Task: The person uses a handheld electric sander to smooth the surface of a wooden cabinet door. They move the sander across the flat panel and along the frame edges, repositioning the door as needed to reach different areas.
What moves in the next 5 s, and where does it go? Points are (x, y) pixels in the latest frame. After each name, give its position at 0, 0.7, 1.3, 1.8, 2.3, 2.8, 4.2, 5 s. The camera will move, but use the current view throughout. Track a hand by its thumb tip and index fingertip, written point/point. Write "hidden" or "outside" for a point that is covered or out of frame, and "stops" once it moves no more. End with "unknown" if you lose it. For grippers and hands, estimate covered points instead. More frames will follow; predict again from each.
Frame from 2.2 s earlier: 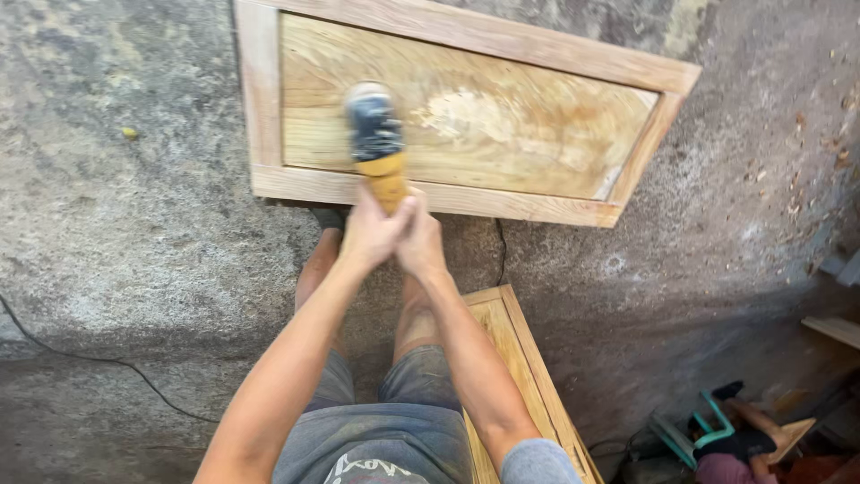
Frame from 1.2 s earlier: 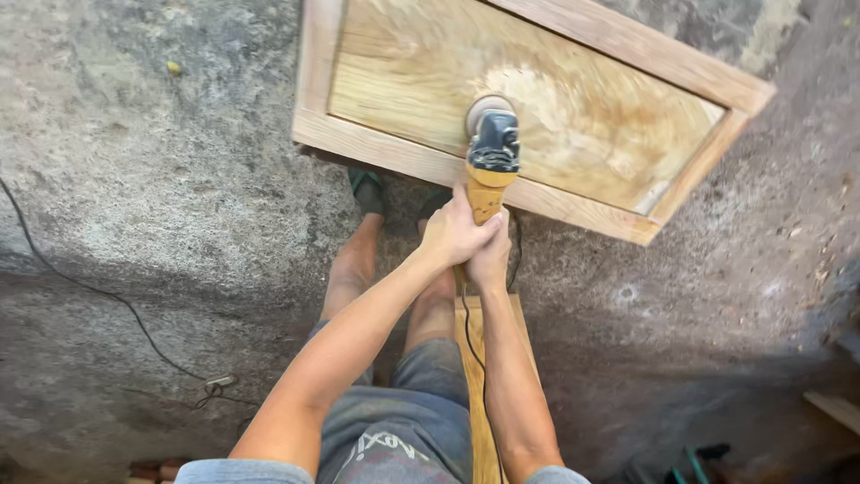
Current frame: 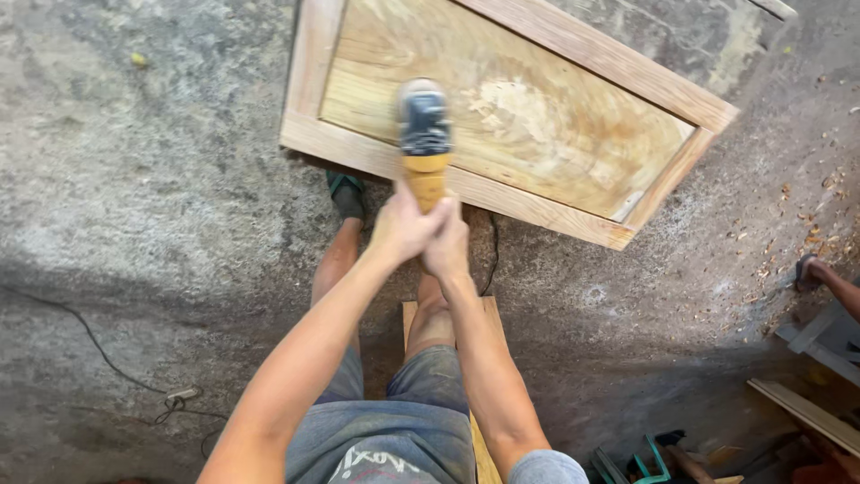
yellow and black electric sander: (426, 159) (510, 186) (440, 164) (523, 183) (573, 203) (537, 187) (511, 154) (537, 166)
left hand: (450, 202)/(414, 181) (517, 228)/(481, 196) (462, 209)/(426, 184) (544, 226)/(508, 194) (584, 245)/(550, 216) (569, 227)/(534, 196) (533, 198)/(497, 163) (567, 208)/(534, 173)
right hand: (422, 212)/(432, 197) (487, 226)/(496, 217) (445, 212)/(456, 195) (517, 227)/(526, 214) (563, 243)/(570, 231) (539, 230)/(550, 210) (509, 202)/(519, 184) (537, 211)/(545, 198)

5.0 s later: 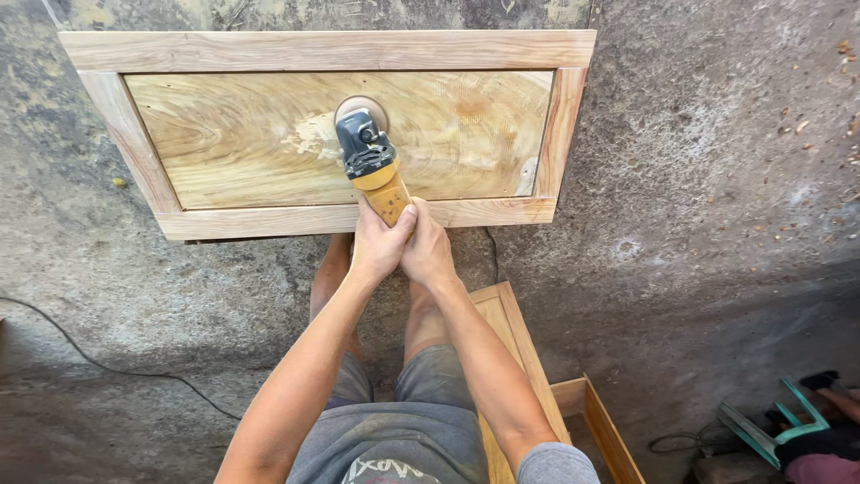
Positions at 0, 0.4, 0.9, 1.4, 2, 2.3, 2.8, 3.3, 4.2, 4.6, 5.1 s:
yellow and black electric sander: (375, 176) (469, 179) (449, 176) (403, 179) (233, 182) (326, 170) (341, 171) (262, 171) (451, 165) (430, 173) (477, 176)
left hand: (412, 209)/(379, 182) (485, 220)/(451, 200) (468, 214)/(432, 197) (413, 224)/(385, 205) (268, 217)/(248, 199) (346, 212)/(320, 196) (358, 214)/(328, 197) (296, 206)/(269, 187) (470, 209)/(432, 188) (467, 207)/(430, 183) (499, 217)/(462, 197)
right hand: (399, 218)/(408, 200) (460, 223)/(465, 213) (443, 222)/(454, 216) (389, 227)/(400, 212) (257, 232)/(268, 207) (327, 224)/(339, 213) (337, 225)/(351, 217) (282, 219)/(293, 198) (447, 215)/(457, 206) (442, 220)/(452, 206) (470, 224)/(481, 211)

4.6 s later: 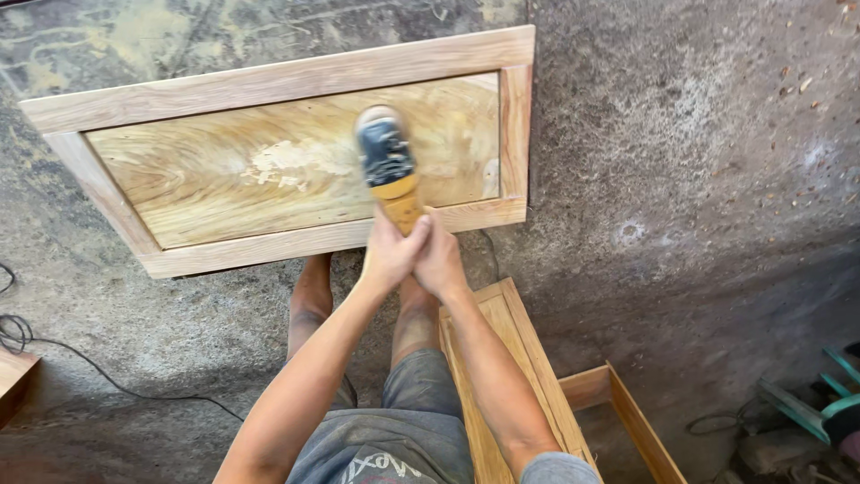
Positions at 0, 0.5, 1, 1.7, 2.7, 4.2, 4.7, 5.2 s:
yellow and black electric sander: (394, 186) (442, 183) (431, 174) (418, 170) (461, 164) (457, 184) (425, 192) (458, 199)
left hand: (428, 217)/(395, 195) (465, 222)/(430, 205) (459, 213)/(423, 192) (453, 204)/(416, 180) (487, 207)/(453, 182) (479, 224)/(445, 205) (451, 230)/(415, 210) (477, 239)/(441, 216)
right hand: (413, 230)/(423, 214) (440, 231)/(452, 216) (439, 219)/(454, 198) (436, 215)/(447, 196) (456, 215)/(473, 198) (451, 229)/(464, 219) (425, 239)/(439, 230) (447, 241)/(459, 234)

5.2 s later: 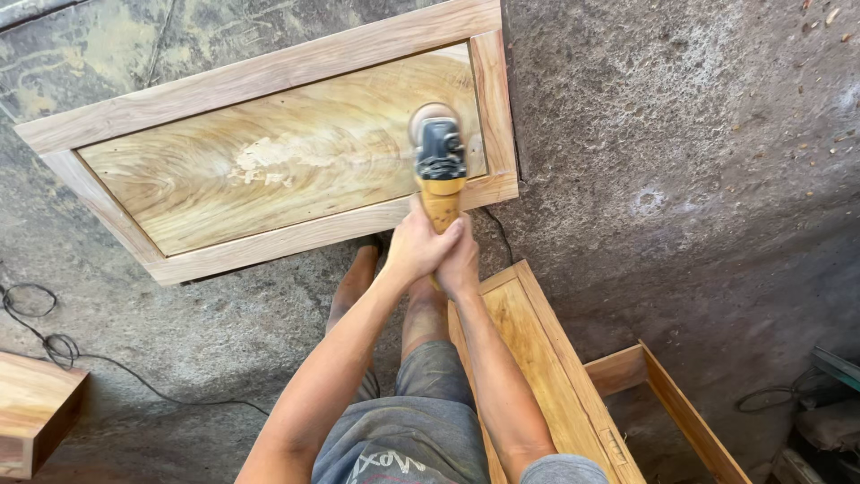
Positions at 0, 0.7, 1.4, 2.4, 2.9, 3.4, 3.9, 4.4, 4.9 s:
yellow and black electric sander: (441, 183) (411, 194) (450, 193) (430, 207) (386, 214) (323, 207) (448, 185) (462, 184) (459, 157)
left hand: (462, 222)/(425, 203) (439, 232)/(405, 212) (463, 239)/(429, 215) (454, 244)/(423, 221) (418, 243)/(387, 220) (365, 232)/(349, 217) (469, 222)/(434, 200) (471, 232)/(435, 213) (471, 206)/(434, 190)
right hand: (434, 227)/(447, 220) (413, 236)/(428, 219) (434, 239)/(447, 229) (428, 248)/(445, 228) (400, 252)/(413, 230) (357, 260)/(367, 233) (442, 227)/(454, 220) (443, 235)/(452, 230) (448, 215)/(456, 209)

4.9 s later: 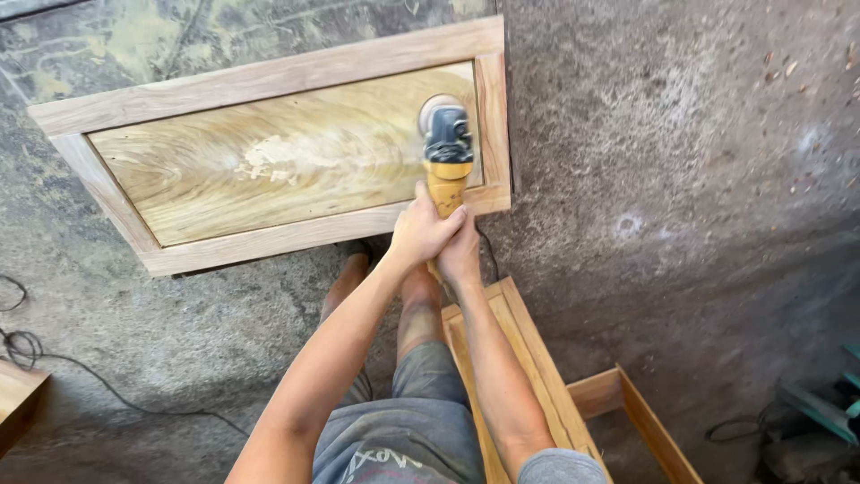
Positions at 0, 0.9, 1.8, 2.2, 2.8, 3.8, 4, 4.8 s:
yellow and black electric sander: (449, 167) (408, 180) (376, 163) (299, 202) (314, 213) (279, 240) (261, 248) (289, 235)
left hand: (460, 213)/(425, 197) (419, 222)/(389, 209) (389, 207)/(365, 192) (329, 229)/(307, 210) (339, 236)/(316, 220) (296, 267)/(281, 259) (278, 269)/(264, 261) (303, 269)/(291, 256)
right hand: (437, 221)/(445, 216) (401, 225)/(408, 214) (371, 213)/(372, 202) (328, 238)/(338, 223) (345, 245)/(354, 234) (292, 278)/(301, 259) (281, 281)/(288, 259) (296, 273)/(303, 259)

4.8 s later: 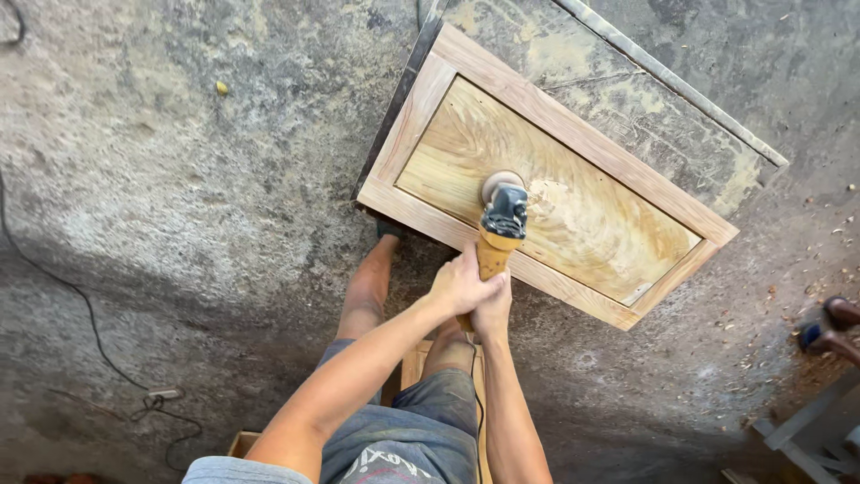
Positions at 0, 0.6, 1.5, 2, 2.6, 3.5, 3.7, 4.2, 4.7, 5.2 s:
yellow and black electric sander: (500, 238) (512, 271) (461, 296) (449, 246) (433, 256) (439, 277) (429, 268) (432, 272) (435, 272) (434, 281)
pale wooden cabinet door: (544, 195) (577, 176) (587, 252) (587, 252) (587, 252) (587, 252) (587, 252) (550, 252) (543, 252) (539, 253)
left hand: (505, 277)/(474, 250) (408, 151)/(371, 113) (446, 240)/(426, 225) (434, 282)/(429, 241) (412, 286)/(402, 248) (454, 258)/(464, 235) (508, 169)/(537, 167) (504, 163)/(528, 161) (499, 160)/(527, 157) (496, 162)/(524, 174)
right hand: (480, 271)/(485, 261) (464, 294)/(485, 283) (418, 310)/(441, 301) (420, 263)/(429, 257) (401, 266)/(412, 262) (398, 287)/(416, 287) (390, 282)/(410, 281) (397, 282)/(411, 281) (400, 286)/(410, 284) (401, 293)/(413, 291)

